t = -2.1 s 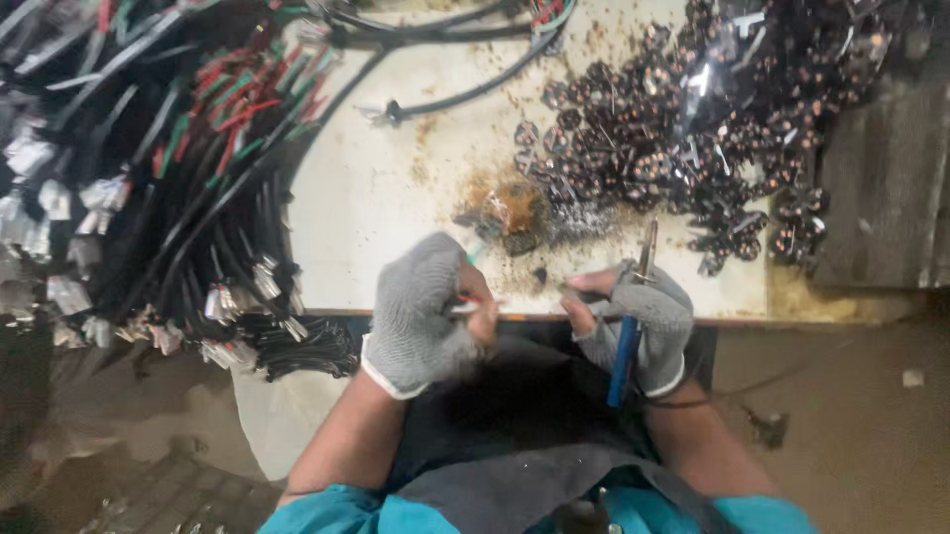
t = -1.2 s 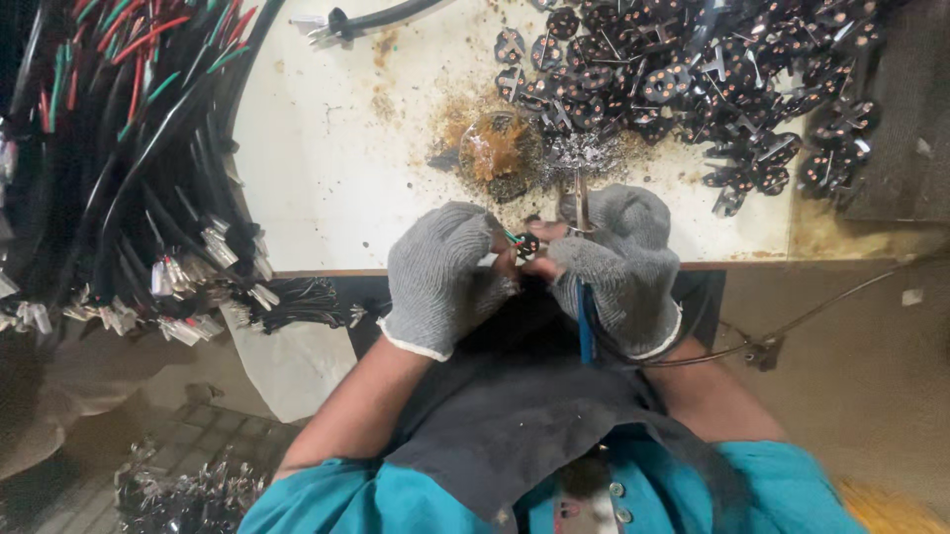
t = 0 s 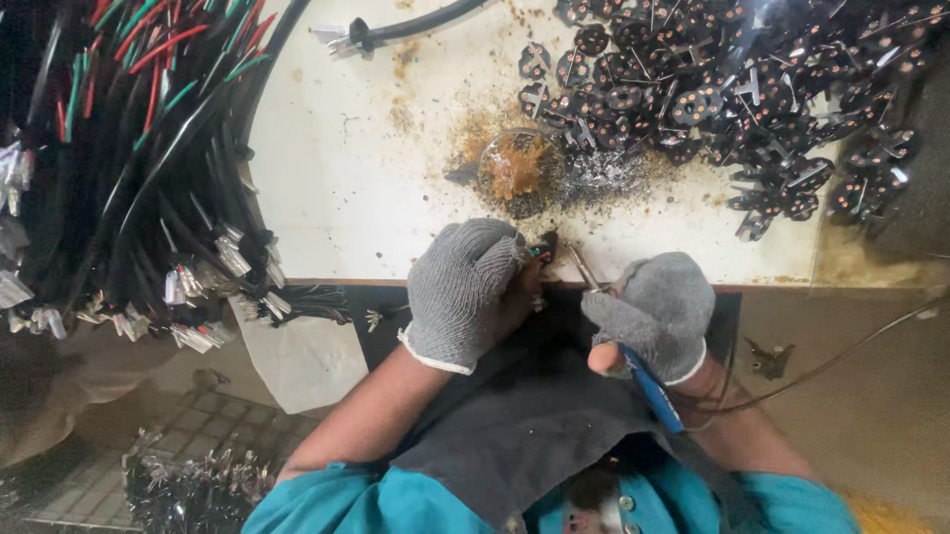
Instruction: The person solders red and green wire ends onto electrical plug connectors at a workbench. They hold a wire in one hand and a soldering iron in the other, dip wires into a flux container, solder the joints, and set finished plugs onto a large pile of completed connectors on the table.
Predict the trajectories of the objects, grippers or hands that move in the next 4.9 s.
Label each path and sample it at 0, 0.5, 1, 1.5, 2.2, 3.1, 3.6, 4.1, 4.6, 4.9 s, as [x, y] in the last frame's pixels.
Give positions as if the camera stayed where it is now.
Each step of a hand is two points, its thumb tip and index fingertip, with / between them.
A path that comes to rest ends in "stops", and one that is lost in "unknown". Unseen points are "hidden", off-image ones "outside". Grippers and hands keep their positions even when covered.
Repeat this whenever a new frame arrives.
blue-handled soldering iron: [623, 341] [613, 355] [614, 343] [619, 342] [615, 316] [604, 290] [602, 285] [601, 283] [610, 293] [616, 343]
right hand: [571, 362]/[583, 306] [577, 323]/[599, 360] [585, 331]/[580, 312] [583, 328]/[587, 310] [584, 311]/[607, 309] [552, 270]/[561, 255] [549, 272]/[558, 251] [544, 272]/[559, 249] [555, 296]/[570, 255] [566, 338]/[574, 305]

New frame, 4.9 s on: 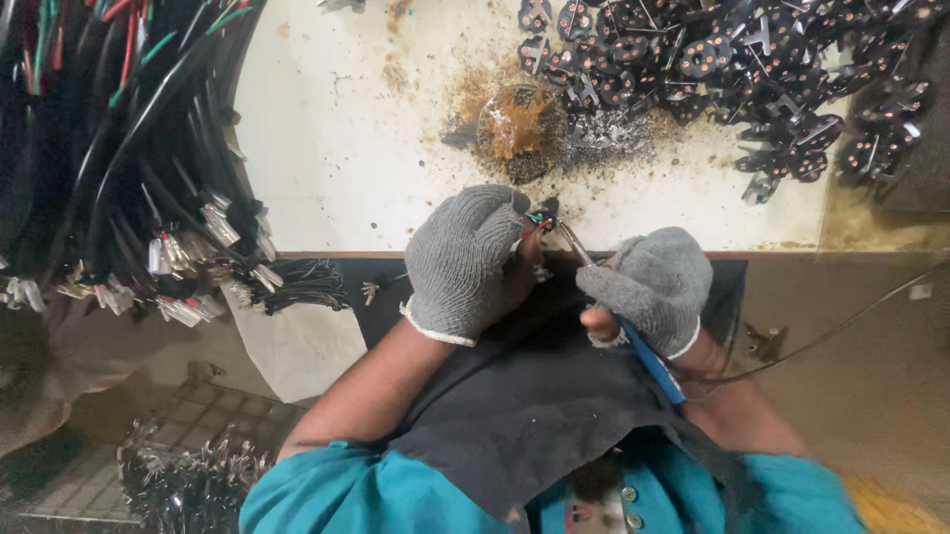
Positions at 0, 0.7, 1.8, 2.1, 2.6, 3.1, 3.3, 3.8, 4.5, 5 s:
blue-handled soldering iron: [619, 313] [629, 316] [617, 312] [657, 292] [634, 260] [623, 242] [618, 233] [617, 238] [628, 233] [611, 253]
black cable with red and green wires: [531, 221] [528, 223] [538, 223] [540, 220] [534, 217] [533, 220] [531, 219] [534, 217] [533, 214] [489, 259]
left hand: [533, 234]/[523, 228] [537, 233]/[532, 213] [542, 234]/[530, 223] [545, 227]/[530, 219] [541, 227]/[528, 221] [531, 228]/[527, 216] [535, 223]/[528, 213] [536, 223]/[530, 208] [538, 236]/[530, 209] [468, 291]/[467, 239]
right hand: [568, 309]/[576, 276] [588, 306]/[588, 286] [583, 295]/[578, 280] [603, 287]/[610, 260] [583, 244]/[598, 258] [555, 240]/[557, 218] [560, 232]/[557, 213] stops

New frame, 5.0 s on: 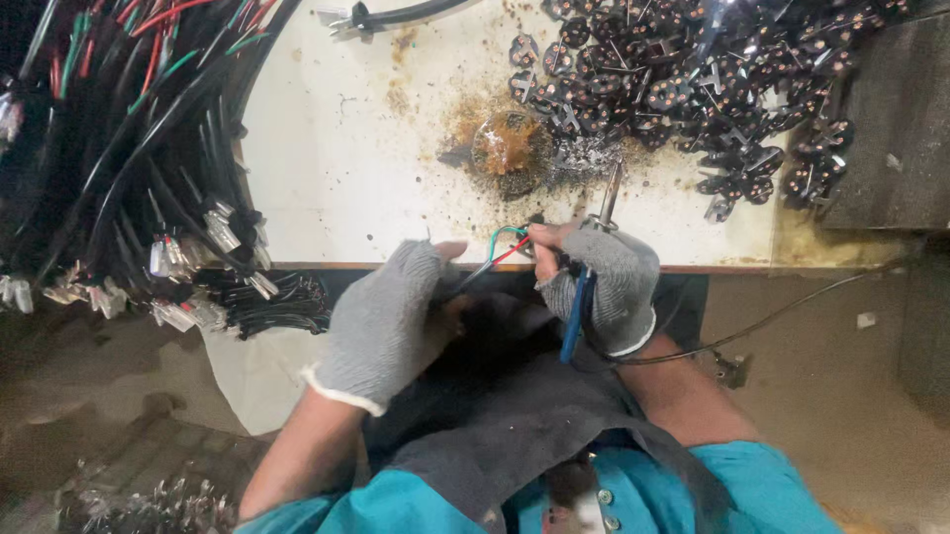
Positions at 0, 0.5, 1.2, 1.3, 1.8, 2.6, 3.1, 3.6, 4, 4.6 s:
blue-handled soldering iron: [591, 267] [699, 274] [614, 280] [615, 279] [587, 263] [607, 250] [632, 268] [640, 254] [640, 260] [642, 264]
black cable with red and green wires: [478, 273] outside hidden hidden hidden hidden hidden hidden hidden hidden
black cable with red and green wires: hidden hidden hidden hidden hidden hidden [382, 234] [511, 285] [543, 280] [532, 286]
left hand: [457, 304]/[457, 254] [590, 52]/outside [535, 283]/[527, 255] [527, 290]/[518, 260] [519, 293]/[502, 271] [237, 159]/[164, 134] [369, 269]/[344, 268] [474, 316]/[466, 303] [542, 292]/[536, 274] [537, 295]/[524, 281]
right hand: [542, 241]/[541, 226] [624, 243]/[706, 229] [551, 252]/[553, 243] [549, 243]/[551, 241] [551, 245]/[545, 238] [539, 248]/[568, 232] [541, 257]/[575, 245] [552, 260]/[562, 249] [549, 284]/[567, 275] [559, 289]/[566, 277]

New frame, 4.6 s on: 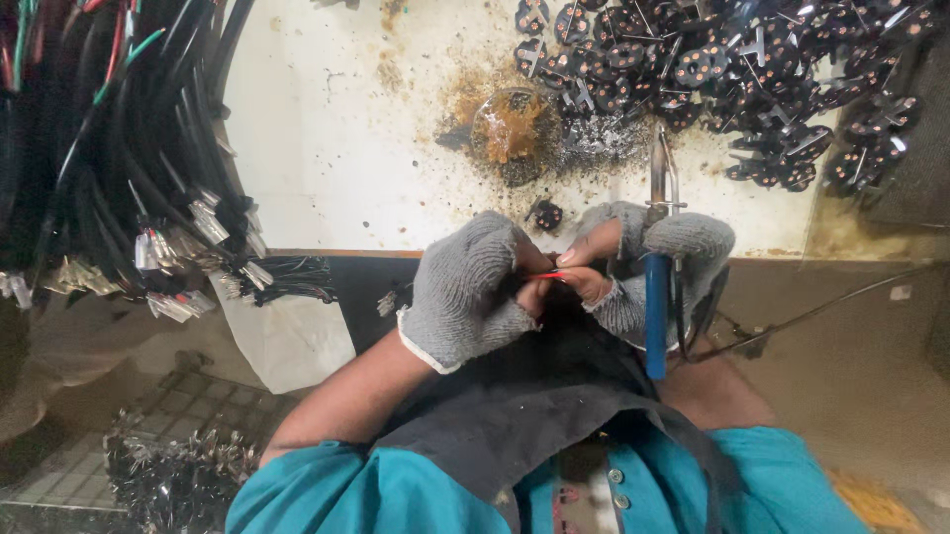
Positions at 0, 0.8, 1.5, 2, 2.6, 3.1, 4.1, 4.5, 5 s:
blue-handled soldering iron: [658, 255] [650, 245] [644, 246] [647, 246] [631, 239] [636, 244] [615, 302] [613, 322] [608, 315]
black cable with red and green wires: [537, 276] [529, 265] [527, 263] [531, 256] [425, 170] [451, 169] [518, 240] [522, 238] [528, 237]
left hand: [543, 285]/[528, 271] [532, 271]/[526, 261] [531, 264]/[525, 260] [534, 267]/[524, 260] [454, 170]/[434, 175] [479, 173]/[459, 164] [519, 262]/[517, 236] [521, 254]/[512, 234] [521, 248]/[513, 238]
right hand: [566, 280]/[575, 266] [553, 265]/[562, 253] [553, 279]/[561, 241] [553, 246]/[565, 245] [571, 217]/[590, 214] [557, 229]/[581, 218] [574, 314]/[586, 265] [581, 304]/[581, 287] [581, 301]/[578, 281]

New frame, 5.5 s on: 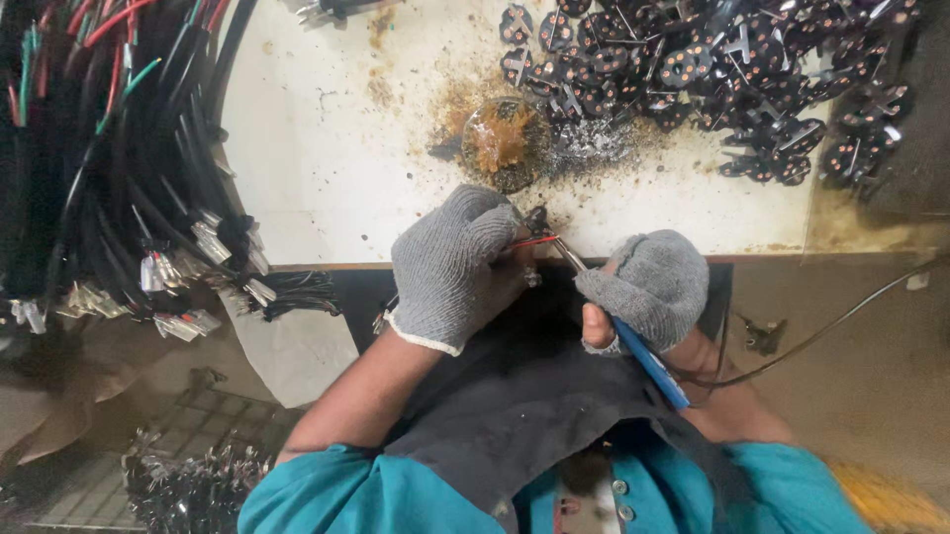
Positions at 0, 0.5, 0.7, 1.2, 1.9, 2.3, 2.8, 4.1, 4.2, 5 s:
blue-handled soldering iron: [616, 323] [602, 319] [600, 318] [623, 314] [615, 321] [610, 317] [635, 287] [618, 234] [617, 230] [625, 267]
left hand: [522, 252]/[514, 232] [525, 233]/[511, 229] [525, 250]/[517, 236] [534, 227]/[519, 222] [526, 250]/[519, 232] [531, 237]/[517, 229] [528, 238]/[515, 228] [533, 249]/[522, 223] [529, 240]/[518, 232] [530, 261]/[519, 258]
right hand: [583, 302]/[579, 289] [569, 282]/[584, 307] [568, 287]/[588, 310] [587, 295]/[584, 277] [571, 278]/[585, 304] [581, 268]/[590, 285] [595, 278]/[612, 255] [557, 240]/[561, 212] [555, 238]/[560, 213] [537, 276]/[553, 254]

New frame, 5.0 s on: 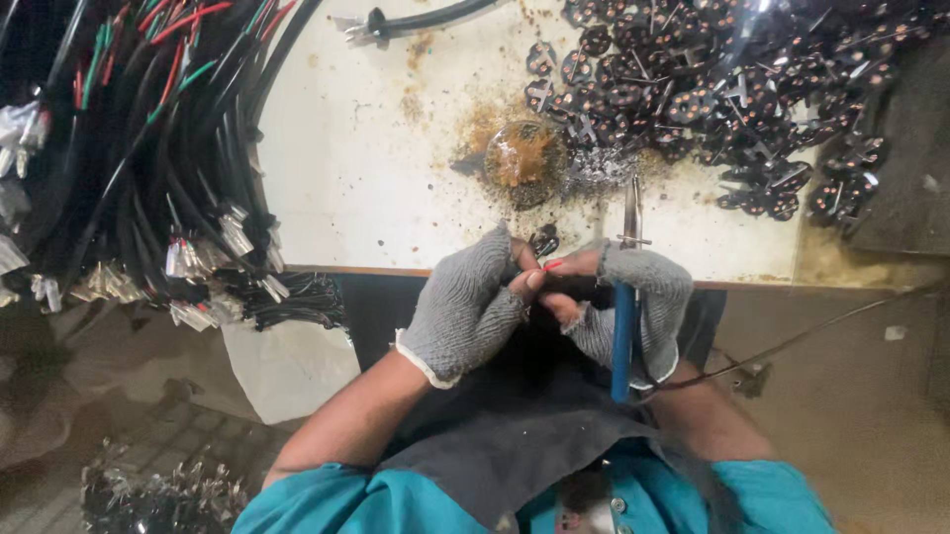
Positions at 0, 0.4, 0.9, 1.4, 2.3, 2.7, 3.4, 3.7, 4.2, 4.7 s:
blue-handled soldering iron: [626, 288] [636, 295] [641, 285] [642, 275] [648, 282] [640, 279] [656, 280] [648, 276] [672, 283] [645, 274]
black cable with red and green wires: [537, 273] [539, 280] [551, 282] [549, 278] [546, 281] [547, 278] [551, 281] [551, 278] [446, 203] [467, 202]
round black connector disc: [545, 242] [551, 255] [547, 248] [547, 244] [552, 253] [550, 257] [547, 247] [546, 244] [442, 170] [463, 167]
left hand: [537, 276]/[526, 274] [533, 293]/[530, 285] [539, 298]/[543, 281] [545, 288]/[537, 277] [548, 290]/[536, 283] [545, 285]/[535, 282] [546, 294]/[540, 280] [545, 290]/[539, 280] [454, 207]/[436, 227] [478, 204]/[462, 204]
right hand: [542, 292]/[558, 273] [559, 277]/[563, 277] [564, 275]/[569, 272] [557, 284]/[572, 265] [563, 287]/[575, 277] [555, 285]/[567, 266] [567, 283]/[583, 280] [560, 281]/[576, 270] [576, 257]/[602, 258] [577, 243]/[588, 244]

